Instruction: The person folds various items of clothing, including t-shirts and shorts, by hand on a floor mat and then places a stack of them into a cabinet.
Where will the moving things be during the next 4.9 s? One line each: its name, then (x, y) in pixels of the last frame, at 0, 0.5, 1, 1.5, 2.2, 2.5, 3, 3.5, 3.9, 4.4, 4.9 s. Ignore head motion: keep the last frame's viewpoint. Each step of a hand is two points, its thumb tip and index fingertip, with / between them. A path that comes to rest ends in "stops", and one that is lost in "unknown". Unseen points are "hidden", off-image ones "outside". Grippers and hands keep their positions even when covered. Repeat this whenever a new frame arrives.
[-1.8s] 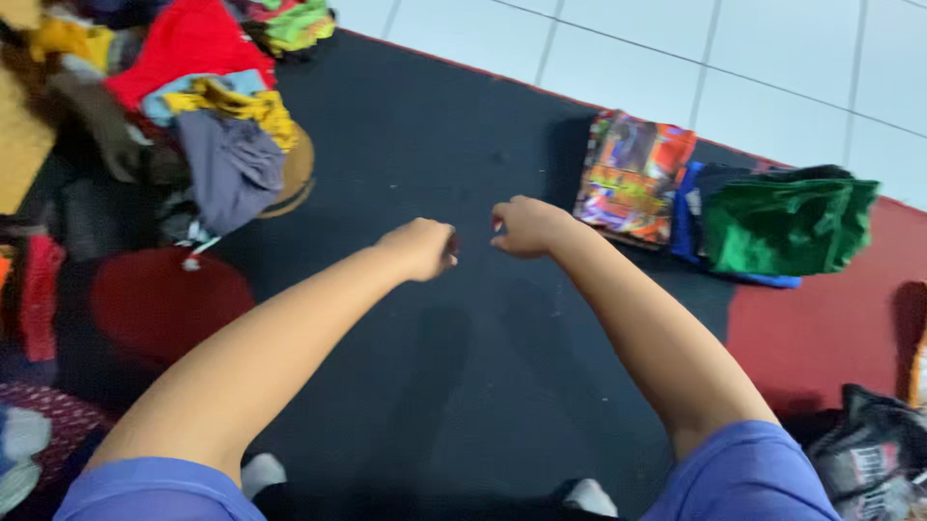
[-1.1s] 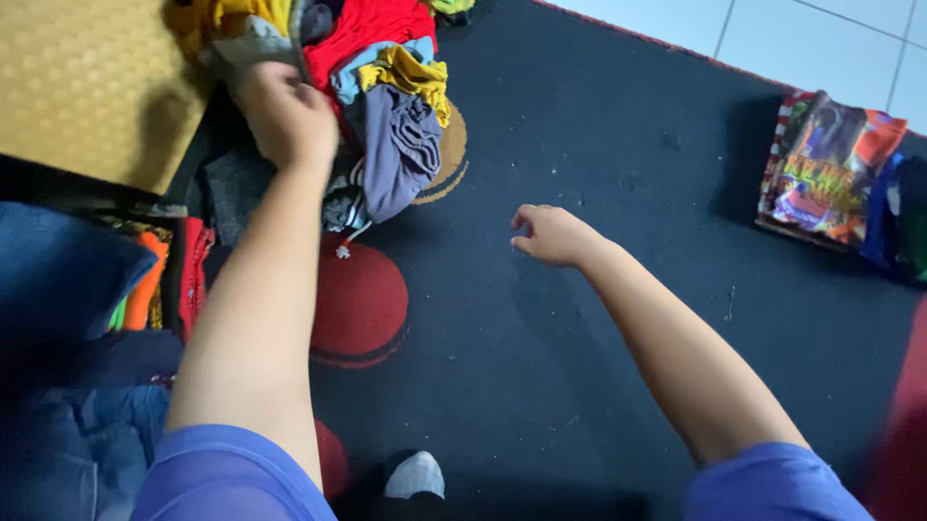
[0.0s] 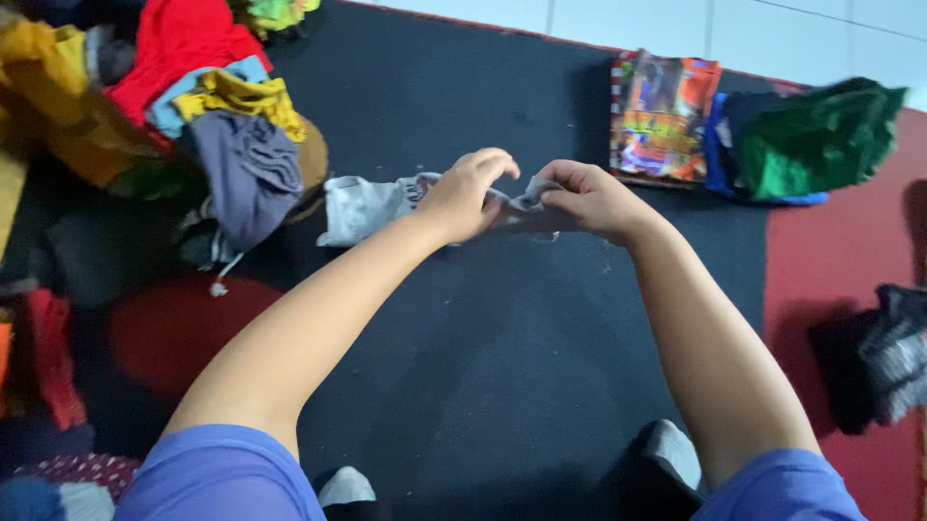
light grey Armani t-shirt: (413, 207) (554, 261) (568, 159) (532, 237) (538, 161) (499, 65) (474, 184) (477, 193) (474, 191) (468, 202) (468, 240)
left hand: (497, 201)/(514, 174) (561, 243)/(571, 231) (466, 97)/(478, 83) (576, 176)/(572, 143) (367, 118)/(363, 108) unknown
right hand: (543, 203)/(531, 200) (614, 218)/(597, 213) (689, 111)/(676, 95) (590, 175)/(578, 144) (730, 98)/(708, 85) (749, 34)/(731, 4) (632, 254)/(621, 244) (606, 236)/(600, 232) (598, 249)/(610, 225) (611, 273)/(613, 244) (592, 237)/(604, 217)

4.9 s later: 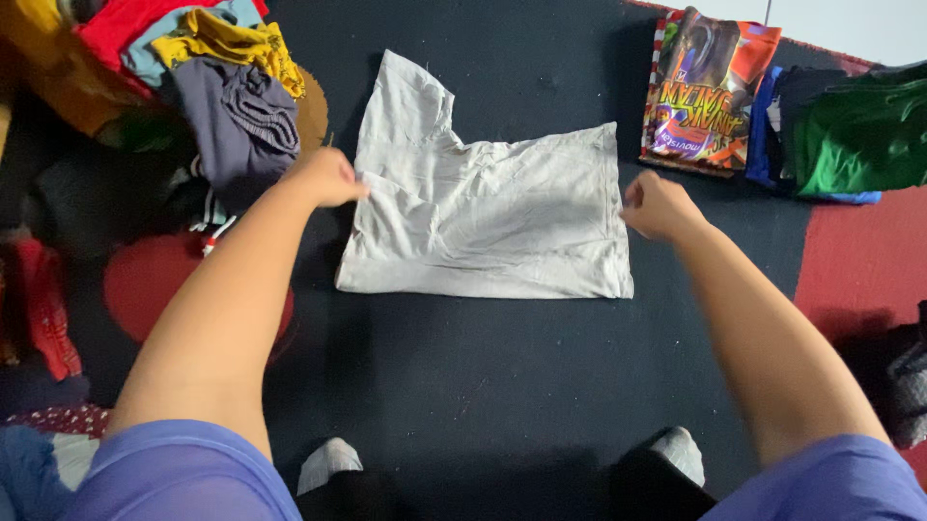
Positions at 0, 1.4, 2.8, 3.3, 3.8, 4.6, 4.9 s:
light grey Armani t-shirt: (485, 210) (501, 232) (451, 219) (456, 217) (626, 176) (742, 67) (706, 89)
left hand: (362, 199)/(346, 186) (372, 246)/(377, 238) (388, 230)/(370, 236) (422, 141)/(477, 202) (586, 179)/(593, 173) (669, 116)/(666, 108) (656, 131)/(641, 134)
right hand: (620, 220)/(635, 200) (618, 225)/(641, 219) (486, 235)/(528, 223) (489, 229)/(484, 211) (689, 201)/(680, 195) (747, 136)/(752, 116) (720, 158)/(724, 146)

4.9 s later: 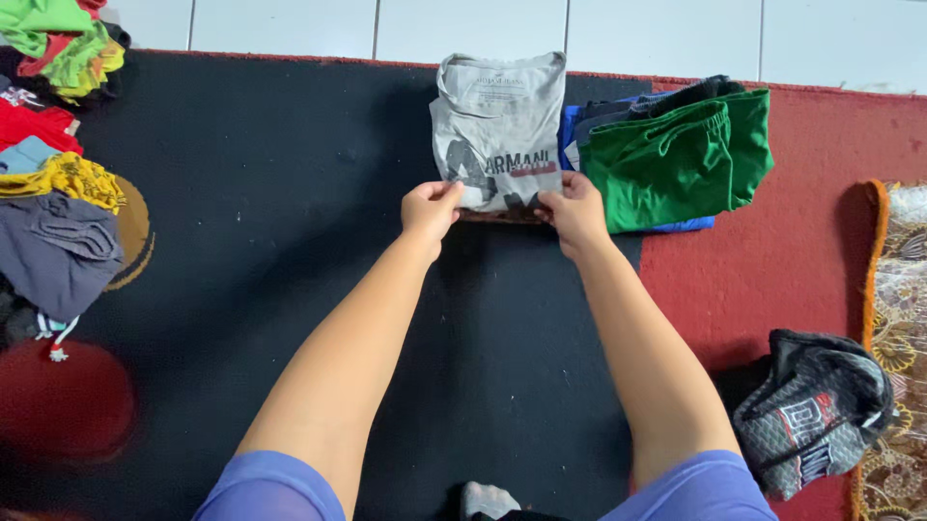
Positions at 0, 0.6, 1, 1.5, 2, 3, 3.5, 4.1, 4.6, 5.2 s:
purple children's pants: (55, 249) (55, 249) (55, 249) (55, 249) (55, 249) (36, 223) (302, 206) (224, 173) (306, 236) (328, 223)
left hand: (461, 184)/(456, 186) (454, 220)/(451, 222) (432, 257)/(426, 248) (271, 297)/(272, 288) (153, 268)/(153, 253) (174, 202)/(167, 194) (125, 159)/(127, 127) (163, 155)/(120, 136) (220, 285)/(224, 255) (275, 256)/(287, 224)
right hand: (542, 195)/(547, 181) (505, 198)/(519, 157) (443, 232)/(444, 187) (326, 268)/(320, 250) (284, 278)/(288, 265) (322, 273)/(332, 256) (371, 236)/(375, 201) (427, 167)/(394, 146) (415, 301)/(438, 268) (428, 245)/(436, 233)

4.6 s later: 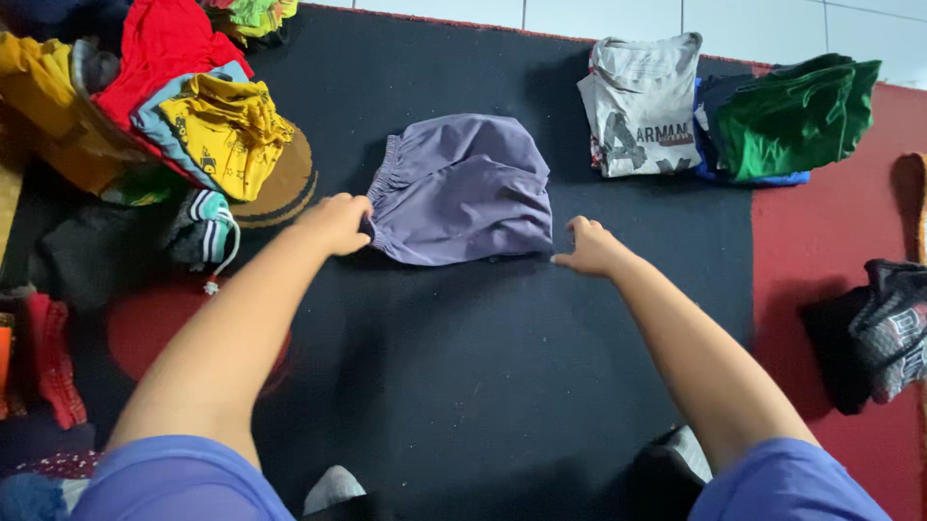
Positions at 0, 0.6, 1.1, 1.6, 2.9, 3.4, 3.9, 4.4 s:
purple children's pants: (463, 191) (484, 180) (673, 61) (412, 190) (427, 193) (419, 199) (422, 229) (413, 193)
left hand: (368, 240)/(369, 212) (431, 210)/(437, 183) (607, 42)/(616, 3) (325, 248)/(332, 192) (346, 185)/(322, 170) (345, 276)/(356, 272) (336, 323)/(351, 318) (319, 225)/(306, 215)
right hand: (553, 258)/(568, 230) (565, 207)/(572, 196) (844, 75)/(847, 54) (560, 243)/(537, 231) (558, 171)/(568, 144) (562, 275)/(556, 268) (585, 237)/(584, 241) (517, 130)/(539, 104)

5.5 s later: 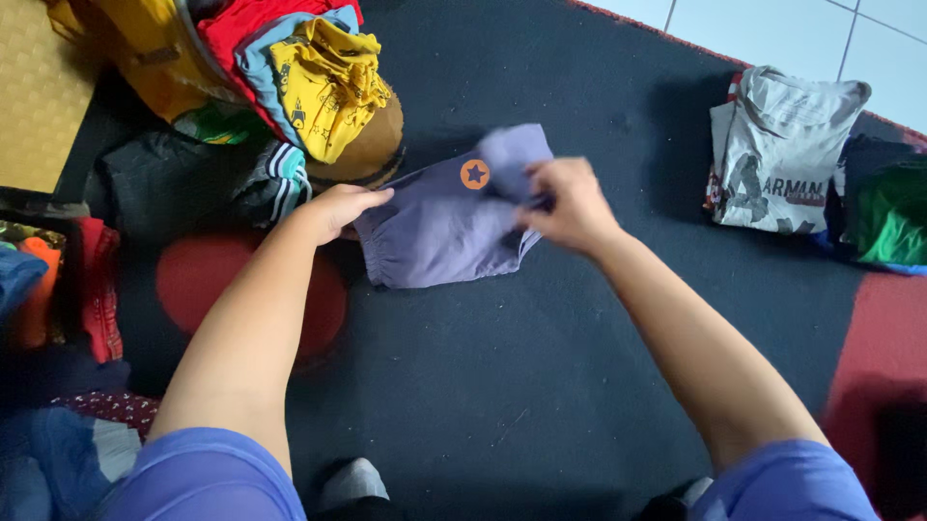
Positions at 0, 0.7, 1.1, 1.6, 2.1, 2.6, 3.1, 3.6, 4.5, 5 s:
purple children's pants: (452, 214) (417, 221) (424, 223) (529, 258) (772, 317) outside (874, 180) (901, 261) (704, 223) (381, 176)
stack of folded green and blue shorts: (884, 205) (884, 205) (884, 205) (884, 205) (884, 205) (884, 205) (884, 205) (891, 290) (699, 281) (383, 241)
left hand: (390, 193)/(392, 207) (365, 160)/(395, 203) (419, 200)/(408, 202) (521, 247)/(564, 227) (722, 241)/(713, 193) (818, 246)/(789, 209) (829, 202)/(734, 182) (865, 275)/(838, 271) (640, 220)/(648, 183) (272, 164)/(353, 153)
right hand: (525, 211)/(547, 189) (442, 239)/(447, 206) (446, 269)/(451, 256) (600, 259)/(593, 217) (820, 290)/(807, 268) outside (918, 190)/outside (913, 279)/(876, 261) (839, 246)/(710, 184) (471, 122)/(448, 127)

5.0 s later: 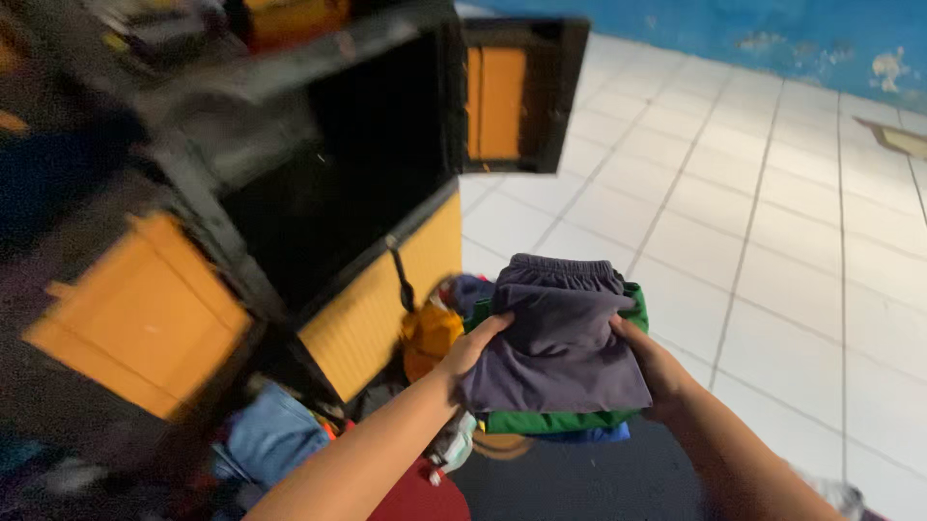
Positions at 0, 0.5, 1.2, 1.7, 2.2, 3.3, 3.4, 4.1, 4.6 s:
purple children's pants: (558, 337) (444, 136) outside outside outside outside outside outside outside
stack of folded green and blue shorts: (558, 369) (437, 173) outside outside outside outside outside (295, 10) outside
left hand: (508, 316)/(536, 327) (382, 111)/(425, 134) outside outside outside outside outside outside outside
right hand: (617, 317)/(584, 330) (498, 102)/(485, 139) outside outside outside outside outside outside outside

